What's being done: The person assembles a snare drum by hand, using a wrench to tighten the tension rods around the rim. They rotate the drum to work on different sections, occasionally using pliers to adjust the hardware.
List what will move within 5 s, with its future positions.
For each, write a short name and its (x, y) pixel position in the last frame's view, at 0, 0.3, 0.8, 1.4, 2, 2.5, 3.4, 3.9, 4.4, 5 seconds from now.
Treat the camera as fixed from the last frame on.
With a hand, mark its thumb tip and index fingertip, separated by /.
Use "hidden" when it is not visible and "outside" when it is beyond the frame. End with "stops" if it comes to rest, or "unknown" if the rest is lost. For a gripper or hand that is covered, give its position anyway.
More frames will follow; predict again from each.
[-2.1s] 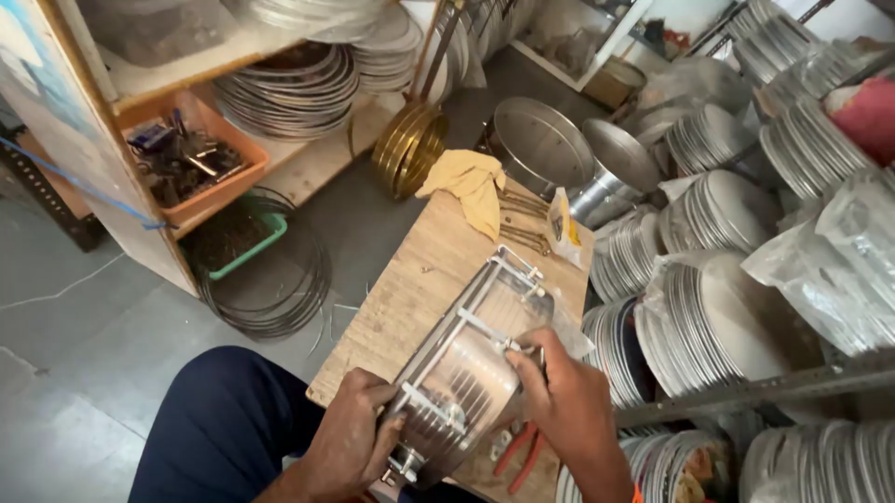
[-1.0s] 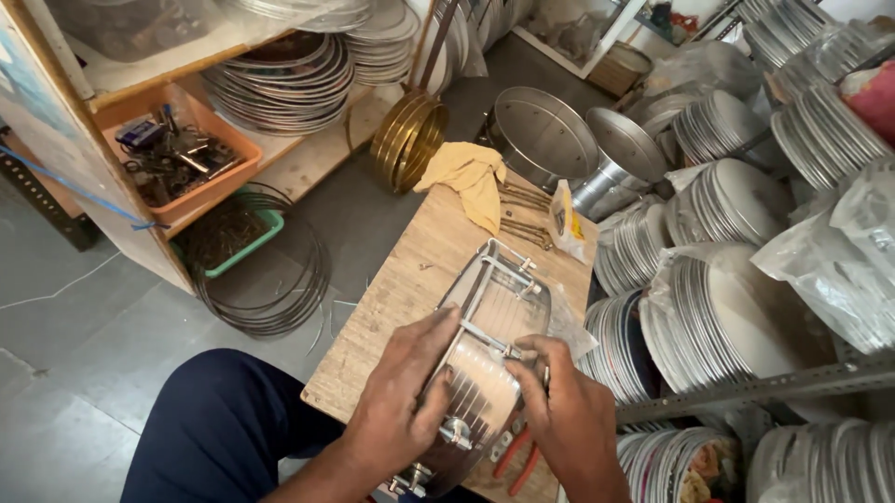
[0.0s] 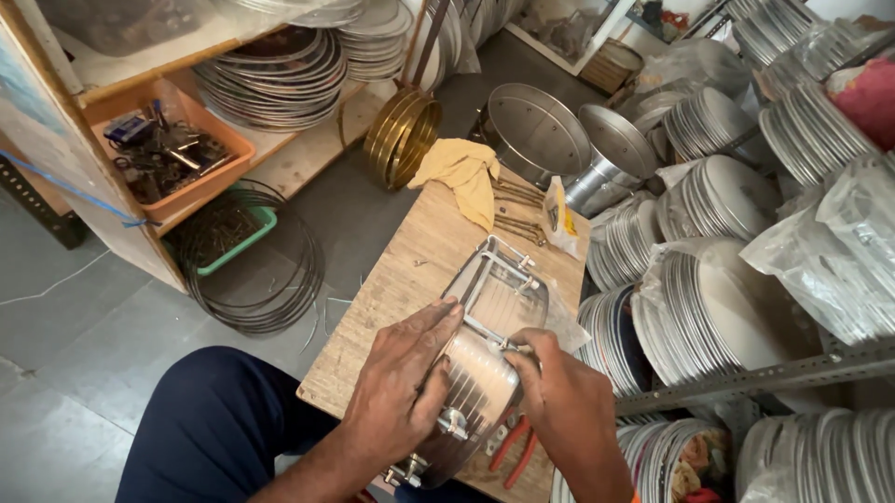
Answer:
steel open-ended wrench: (536, 363) (538, 350) (565, 395) (564, 335) (561, 384) (564, 336) (507, 414) (614, 337) (506, 431) (592, 301)
left hand: (440, 368)/(455, 311) (439, 366)/(453, 310) (444, 365)/(444, 310) (442, 360)/(444, 305) (441, 362)/(444, 309) (443, 366)/(447, 312) (445, 371)/(453, 314) (445, 376)/(452, 319) (449, 376)/(456, 320) (414, 414)/(421, 357)
right hand: (512, 358)/(524, 340) (517, 352)/(525, 339) (561, 406)/(574, 394) (568, 324)/(570, 319) (563, 393)/(572, 379) (575, 312)/(572, 310) (487, 428)/(492, 426) (631, 322)/(635, 300) (481, 443)/(471, 434) (590, 319)/(585, 298)

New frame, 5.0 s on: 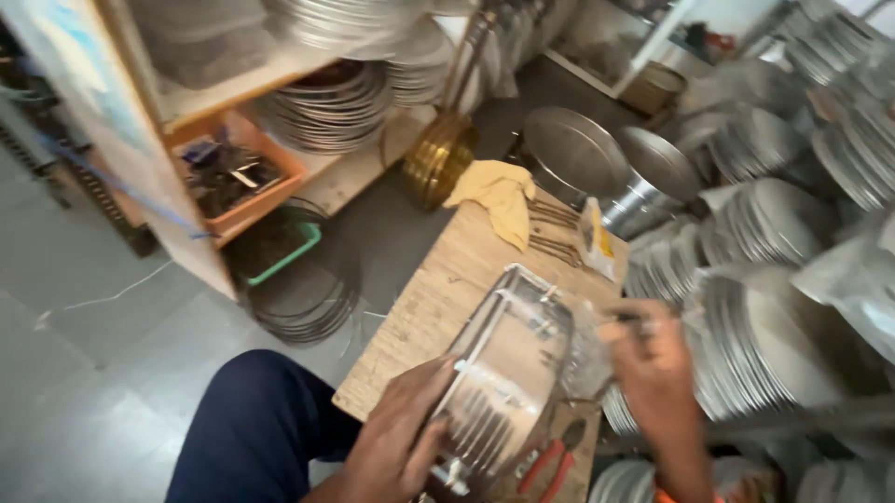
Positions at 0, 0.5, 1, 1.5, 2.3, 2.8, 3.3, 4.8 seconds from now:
chrome snare drum: (494, 386) (472, 401) (502, 408) (502, 407) (506, 398) stops
steel open-ended wrench: (618, 319) (546, 415) (561, 452) (558, 458) (555, 465) (560, 465) (560, 465) (637, 444)
left hand: (440, 421)/(447, 367) (406, 472)/(399, 421) (462, 437)/(448, 391) (466, 436)/(458, 385) (467, 436)/(474, 383) (464, 440)/(472, 384) (464, 442)/(461, 388) (468, 414)/(467, 357)
right hand: (615, 336)/(611, 315) (515, 416)/(534, 397) (525, 443)/(543, 428) (527, 446)/(544, 428) (531, 456)/(543, 429) (532, 446)/(548, 432) (531, 445)/(547, 430) (665, 462)/(694, 446)

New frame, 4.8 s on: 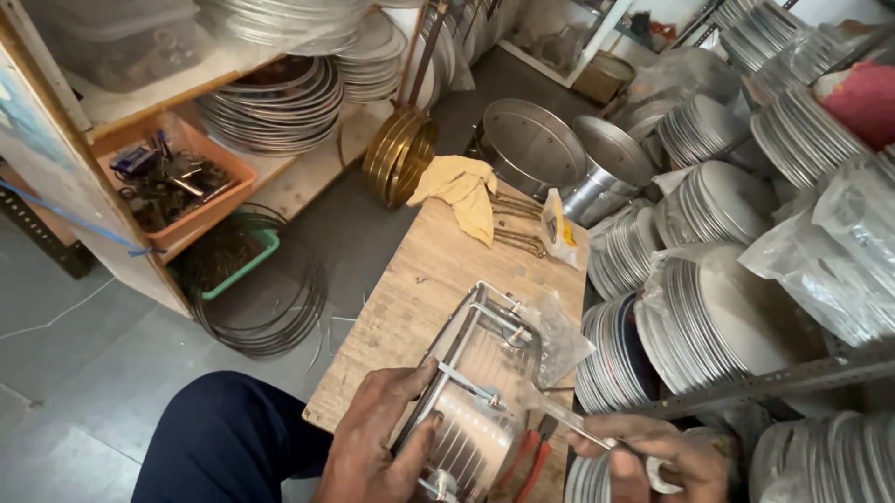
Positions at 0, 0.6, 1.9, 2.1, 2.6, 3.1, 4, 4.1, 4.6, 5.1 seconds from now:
steel open-ended wrench: (598, 439) (481, 382) (594, 439) (560, 446) (570, 431) (581, 413) (579, 387) (571, 415) (554, 363) (547, 421)
right hand: (626, 455)/(651, 437) (518, 452)/(505, 419) (615, 445)/(642, 414) (571, 470)/(568, 446) (486, 432)/(490, 426) (594, 396)/(634, 378) (613, 366)/(638, 344) (583, 418)/(618, 394) (551, 347)/(545, 353) (547, 420)/(566, 410)

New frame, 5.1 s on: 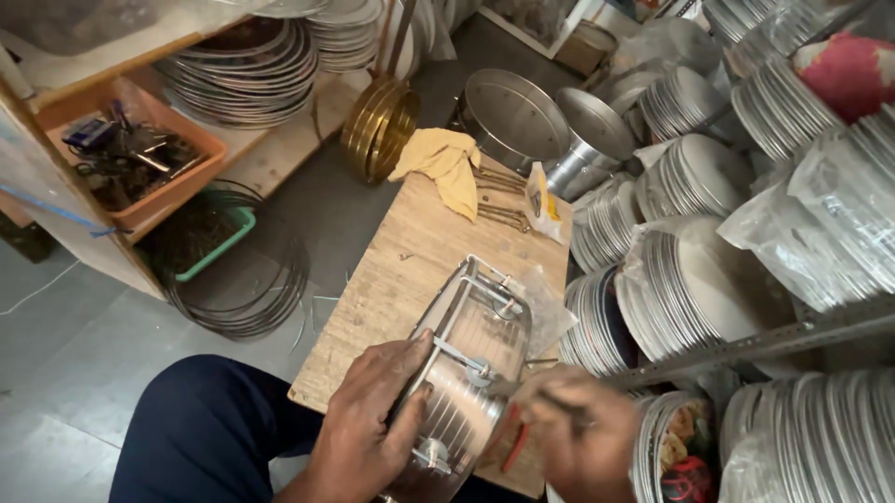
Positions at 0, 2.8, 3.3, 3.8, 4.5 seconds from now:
chrome snare drum: (456, 379) hidden hidden (460, 316) (479, 351)
steel open-ended wrench: (545, 401) hidden hidden hidden (544, 355)

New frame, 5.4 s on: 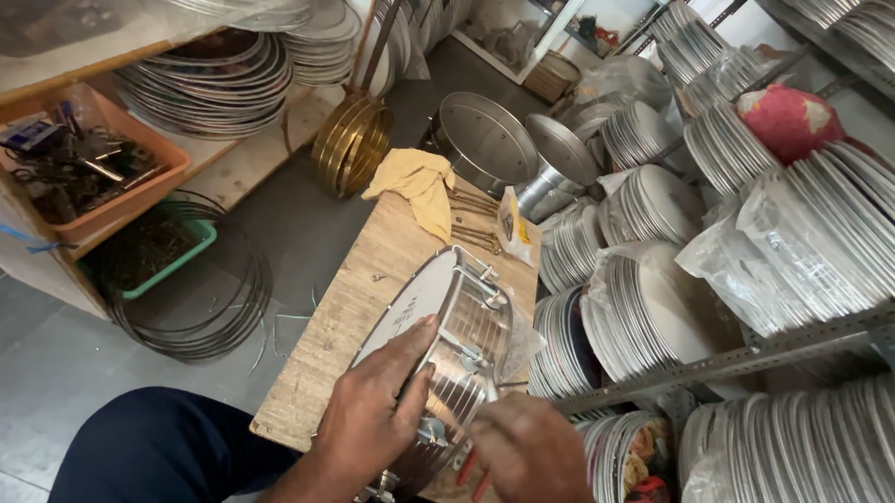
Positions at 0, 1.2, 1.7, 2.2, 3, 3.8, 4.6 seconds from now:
chrome snare drum: (431, 366) (433, 376) (437, 371) (443, 381) (437, 382) (437, 378) (447, 378)
steel open-ended wrench: (488, 402) (514, 321) (515, 401) (518, 327) (507, 333) (577, 436) (509, 429)
left hand: (424, 371)/(427, 323) (423, 374)/(429, 329) (419, 370)/(422, 325) (423, 373)/(427, 328) (426, 380)/(433, 337) (438, 389)/(450, 341) (441, 387)/(452, 341)
right hand: (473, 425)/(479, 427) (533, 298)/(533, 274) (518, 389)/(524, 391) (534, 292)/(524, 277) (530, 285)/(518, 273) (606, 447)/(598, 432) (489, 444)/(500, 427)

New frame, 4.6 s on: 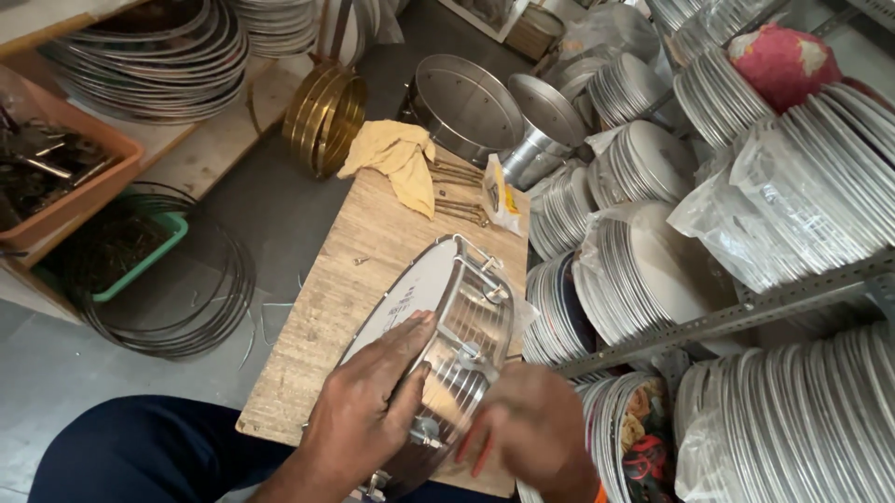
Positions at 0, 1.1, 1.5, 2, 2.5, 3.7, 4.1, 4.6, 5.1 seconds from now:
chrome snare drum: (424, 361) (416, 374) (425, 381) (424, 379) (423, 372) (423, 372) (418, 377) (425, 370) (421, 369)
steel open-ended wrench: (495, 405) (492, 374) (498, 376) (492, 374) (493, 368) (501, 368) (570, 417) (456, 445) (539, 310)
left hand: (418, 370)/(427, 322) (353, 464)/(352, 396) (394, 404)/(380, 335) (400, 371)/(402, 309) (398, 367)/(405, 313) (400, 365)/(407, 314) (407, 368)/(411, 317) (403, 365)/(411, 317) (400, 361)/(405, 316)
right hand: (476, 422)/(486, 404) (464, 391)/(469, 348) (467, 380)/(483, 348) (465, 377)/(486, 348) (473, 368)/(481, 349) (474, 365)/(483, 350) (579, 427)/(606, 398) (442, 459)/(452, 432) (563, 285)/(569, 262)

